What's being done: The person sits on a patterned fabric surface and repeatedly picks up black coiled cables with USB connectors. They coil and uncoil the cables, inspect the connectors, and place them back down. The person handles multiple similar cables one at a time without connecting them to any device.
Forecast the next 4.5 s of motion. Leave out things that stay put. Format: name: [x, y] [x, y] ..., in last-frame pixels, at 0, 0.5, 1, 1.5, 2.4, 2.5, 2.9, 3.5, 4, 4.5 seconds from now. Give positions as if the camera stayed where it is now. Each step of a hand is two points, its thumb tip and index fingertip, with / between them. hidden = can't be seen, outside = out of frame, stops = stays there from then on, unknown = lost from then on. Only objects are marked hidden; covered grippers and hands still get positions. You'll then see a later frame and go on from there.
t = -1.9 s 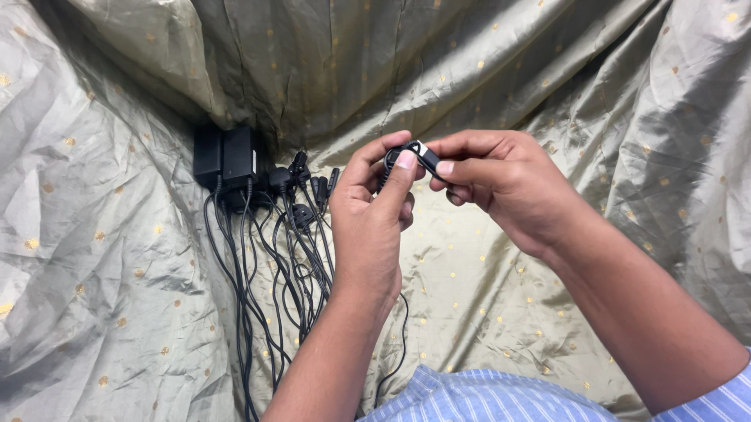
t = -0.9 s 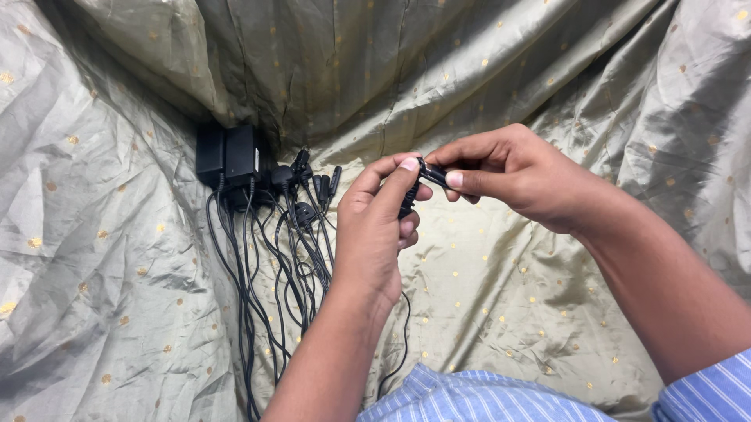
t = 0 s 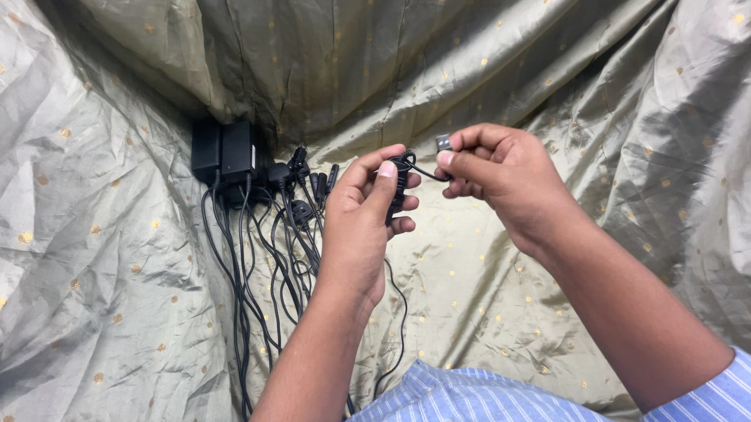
black USB cable with inline remote: [398, 185] [389, 170] [409, 172] [422, 174] [440, 203] [443, 202] [449, 208] [447, 222] [426, 228] [408, 211]
left hand: [390, 165]/[404, 153] [381, 161]/[387, 137] [403, 161]/[409, 142] [419, 172]/[421, 150] [429, 197]/[435, 189] [432, 198]/[436, 184] [443, 205]/[443, 194] [441, 203]/[444, 191] [422, 206]/[422, 204] [399, 189]/[409, 184]
right hand: [446, 155]/[450, 150] [437, 184]/[445, 170] [436, 177]/[436, 164] [491, 148]/[458, 158] [459, 152]/[455, 143] [457, 156]/[454, 152] [462, 165]/[464, 157] [463, 181]/[458, 183] [441, 187]/[435, 195] [431, 185]/[435, 186]

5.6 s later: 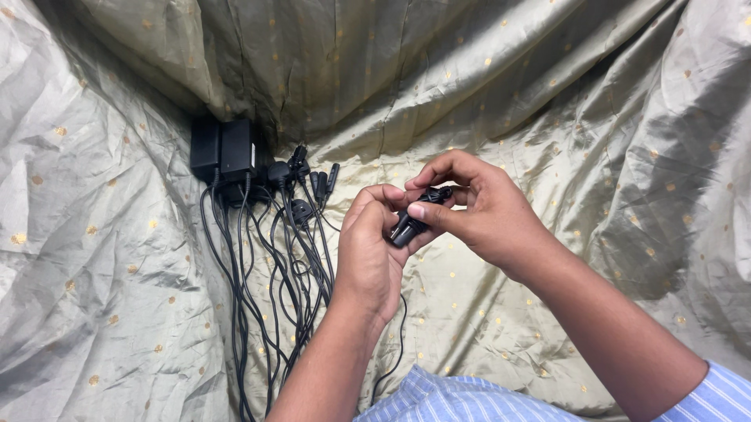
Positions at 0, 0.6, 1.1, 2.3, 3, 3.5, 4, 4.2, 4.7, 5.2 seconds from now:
black USB cable with inline remote: [418, 216] [397, 207] [387, 196] [551, 169] [541, 165] [544, 159] [545, 155] stops
left hand: [392, 213]/[401, 196] [360, 174]/[381, 162] [365, 180]/[379, 159] [452, 254]/[466, 258] [448, 271]/[458, 268] [429, 294]/[441, 291] [417, 304]/[428, 299] [418, 297]/[428, 292] [374, 257]/[355, 238] [337, 216]/[318, 194]
right hand: [415, 211]/[417, 188] [382, 235]/[394, 198] [393, 230]/[382, 212] [554, 173]/[561, 170] [555, 185]/[558, 173] [542, 173]/[559, 173] unknown

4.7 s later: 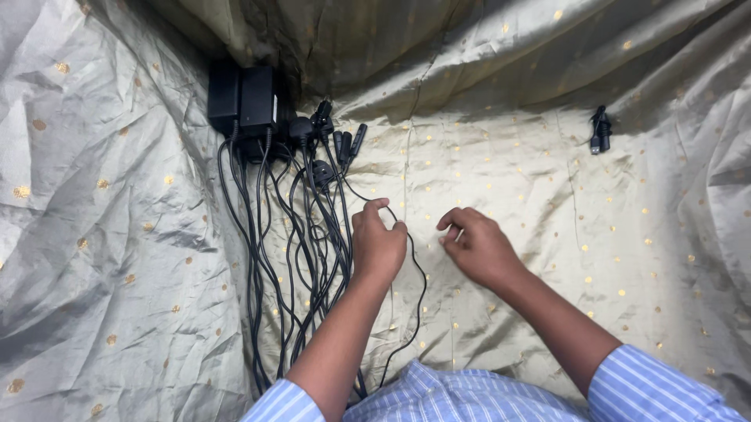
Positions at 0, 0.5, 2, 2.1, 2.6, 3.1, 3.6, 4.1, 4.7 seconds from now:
black USB cable with inline remote: [358, 140] [358, 140] [424, 171] [475, 159] [467, 154] [518, 84] [440, 119] [441, 123] [488, 190]
left hand: [401, 225]/[383, 203] [366, 178]/[347, 153] [436, 181]/[434, 142] [456, 201]/[449, 165] [472, 175]/[415, 157] [523, 122]/[533, 121] [446, 130]/[453, 134] [449, 126]/[448, 126] [497, 199]/[497, 193]
right hand: [446, 240]/[445, 228] [434, 245]/[431, 237] [474, 174]/[476, 187] [488, 168]/[487, 185] [515, 111]/[497, 121] outside [514, 98]/[505, 107] [481, 176]/[486, 180] [506, 175]/[517, 177]

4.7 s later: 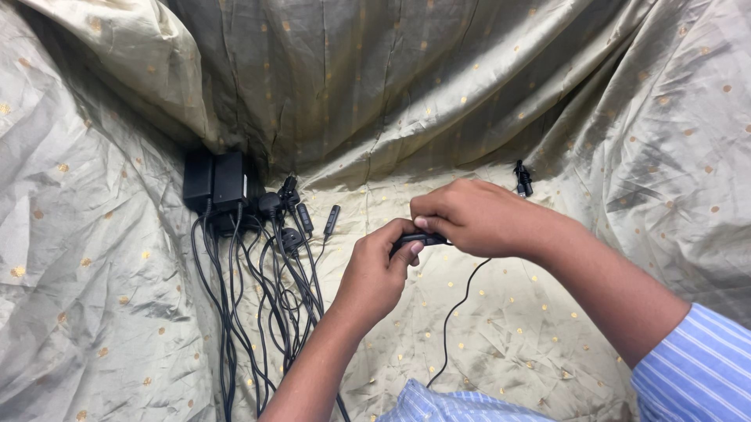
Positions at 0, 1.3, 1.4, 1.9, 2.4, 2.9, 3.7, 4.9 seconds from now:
black USB cable with inline remote: [419, 239] [416, 235] [401, 224] [385, 220] [418, 246] [378, 239] [373, 173] [370, 181]
left hand: [421, 245]/[421, 240] [408, 245]/[412, 233] [395, 234]/[399, 222] [382, 224]/[379, 214] [412, 254]/[413, 238] [375, 240]/[373, 228] [374, 183]/[377, 174] [365, 185]/[364, 178]
right hand: [423, 225]/[433, 226] [430, 218]/[431, 234] [424, 221]/[424, 238] [418, 243]/[427, 250] [423, 213]/[432, 224] [424, 270]/[442, 288] [435, 229]/[451, 267] [408, 222]/[425, 254]

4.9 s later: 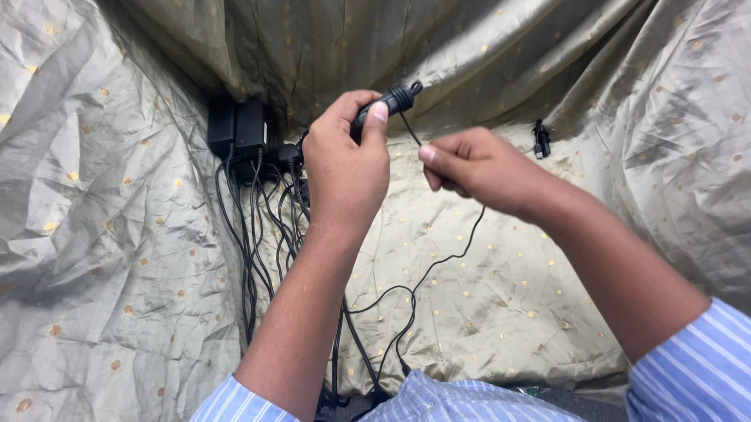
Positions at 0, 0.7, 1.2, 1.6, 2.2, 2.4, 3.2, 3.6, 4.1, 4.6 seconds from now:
black USB cable with inline remote: [386, 107] [418, 141] [327, 128] [329, 109] [337, 173] [395, 179] [405, 152] [427, 147] [403, 172] [447, 187]
left hand: [382, 107]/[381, 104] [416, 146]/[422, 139] [326, 136]/[333, 133] [328, 121]/[339, 120] [335, 176]/[344, 174] [391, 178]/[397, 175] [403, 155]/[401, 150] [424, 150]/[426, 145] [401, 174]/[390, 174] [441, 185]/[436, 180]
right hand: [420, 150]/[435, 185] [423, 159]/[433, 184] [470, 183]/[491, 216] outside [463, 241]/[477, 251] [452, 207]/[447, 198] [427, 150]/[436, 148] [425, 128]/[425, 138] [419, 199]/[430, 212] [448, 168]/[446, 171]

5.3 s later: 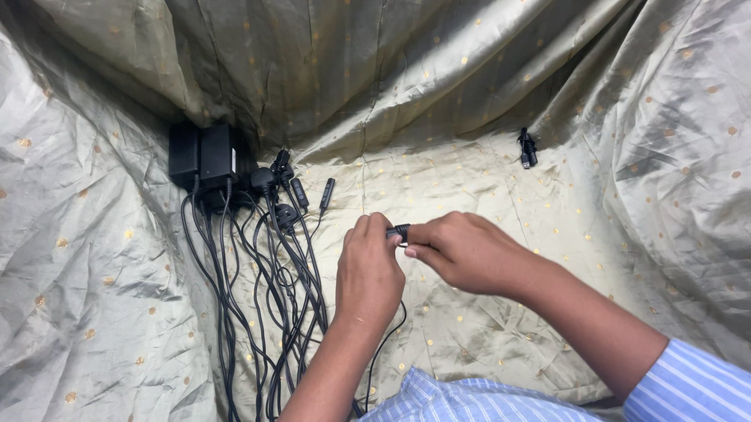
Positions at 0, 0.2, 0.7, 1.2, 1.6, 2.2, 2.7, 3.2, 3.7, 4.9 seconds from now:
black USB cable with inline remote: [397, 234] [422, 244] [432, 230] [398, 214] [396, 212] [411, 186] [400, 200] [406, 210] [438, 243] [520, 272]
left hand: [394, 236]/[387, 235] [414, 247]/[410, 239] [424, 236]/[428, 220] [398, 219]/[395, 209] [398, 216]/[394, 208] [404, 198]/[404, 182] [400, 201]/[393, 192] [411, 212]/[408, 203] [429, 241]/[435, 236] [501, 272]/[492, 252]
right hand: [410, 251]/[424, 256] [422, 229]/[434, 230] [432, 203]/[435, 224] [406, 233]/[406, 252] [412, 225]/[422, 225] [417, 186]/[415, 199] [409, 225]/[422, 237] [420, 229]/[429, 233] [435, 230]/[439, 229] [488, 254]/[505, 253]

